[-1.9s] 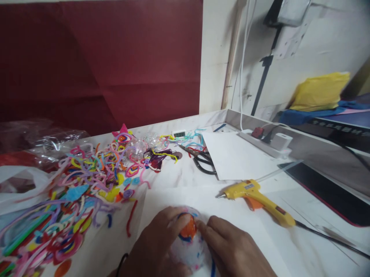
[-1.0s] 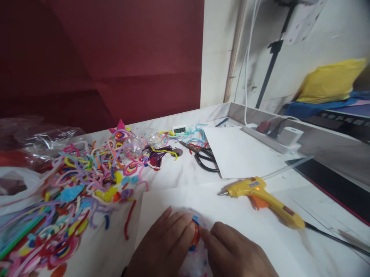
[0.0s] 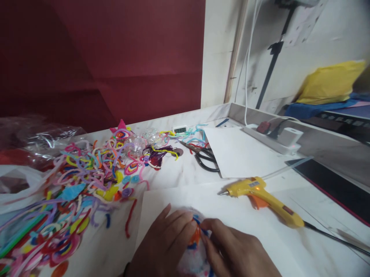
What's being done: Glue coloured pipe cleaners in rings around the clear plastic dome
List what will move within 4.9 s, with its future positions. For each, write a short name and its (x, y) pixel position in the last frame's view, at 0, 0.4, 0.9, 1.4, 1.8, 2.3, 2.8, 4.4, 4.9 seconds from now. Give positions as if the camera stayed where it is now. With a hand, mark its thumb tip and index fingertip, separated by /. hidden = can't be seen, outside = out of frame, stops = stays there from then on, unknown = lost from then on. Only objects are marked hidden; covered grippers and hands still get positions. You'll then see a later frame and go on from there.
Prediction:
blue pipe cleaner: (201, 227) (197, 221) (197, 220) (197, 220) (197, 220) (199, 224) (198, 221) (212, 236) (199, 223)
left hand: outside/(195, 227) outside/(195, 226) outside/(195, 229) outside/(195, 229) outside/(196, 228) (203, 276)/(196, 229) outside/(197, 229) (203, 272)/(197, 228) outside/(195, 228)

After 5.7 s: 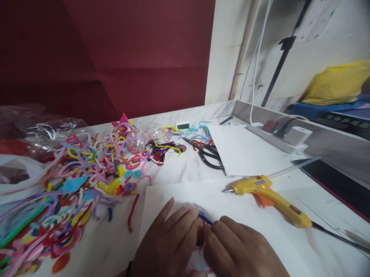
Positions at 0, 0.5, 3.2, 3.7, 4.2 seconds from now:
blue pipe cleaner: (206, 219) (207, 220) (205, 223) (208, 225) (212, 227)
left hand: (210, 271)/(201, 225) outside/(202, 226) (196, 241)/(202, 228) unknown

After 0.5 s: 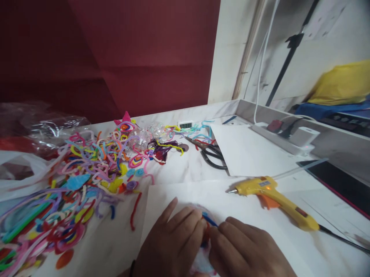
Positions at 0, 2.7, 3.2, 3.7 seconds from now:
blue pipe cleaner: (210, 221) (208, 224) (212, 225) (216, 227)
left hand: outside/(205, 227) (199, 242)/(205, 228) unknown

